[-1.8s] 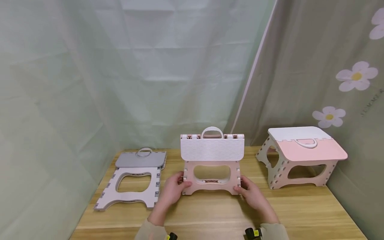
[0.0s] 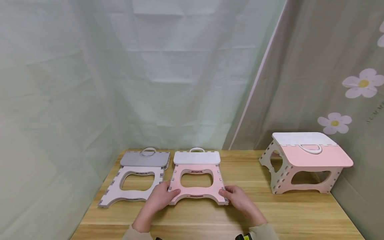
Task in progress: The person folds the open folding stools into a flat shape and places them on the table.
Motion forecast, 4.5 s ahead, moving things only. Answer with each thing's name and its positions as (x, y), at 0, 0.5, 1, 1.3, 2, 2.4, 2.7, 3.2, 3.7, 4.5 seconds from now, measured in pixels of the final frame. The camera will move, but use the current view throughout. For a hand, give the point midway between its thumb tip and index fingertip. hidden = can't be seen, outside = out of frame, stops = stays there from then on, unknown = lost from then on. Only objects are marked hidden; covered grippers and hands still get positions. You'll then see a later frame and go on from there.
pink and white folding stool: (306, 161) (306, 161) (306, 161) (306, 161) (306, 161) (306, 161) (306, 161) (306, 161) (302, 161) (290, 164)
left hand: (170, 187) (169, 193) (168, 197) (169, 193) (171, 179) (174, 173) (177, 171) (180, 171) (179, 172) (193, 173)
right hand: (212, 192) (211, 192) (213, 193) (214, 192) (231, 191) (269, 191) (311, 195) (334, 185) (322, 180) (306, 185)

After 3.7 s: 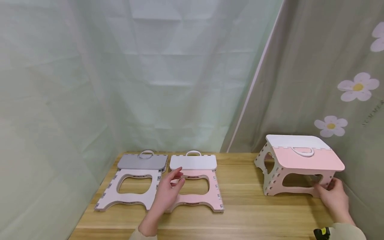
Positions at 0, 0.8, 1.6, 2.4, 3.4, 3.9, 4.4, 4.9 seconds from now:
pink and white folding stool: (299, 164) (287, 167) (280, 168) (272, 170) (268, 172) stops
left hand: (177, 174) (190, 176) (216, 178) (232, 186) (236, 193) stops
right hand: (319, 182) (303, 187) (294, 188) (287, 190) (279, 194) (278, 196) stops

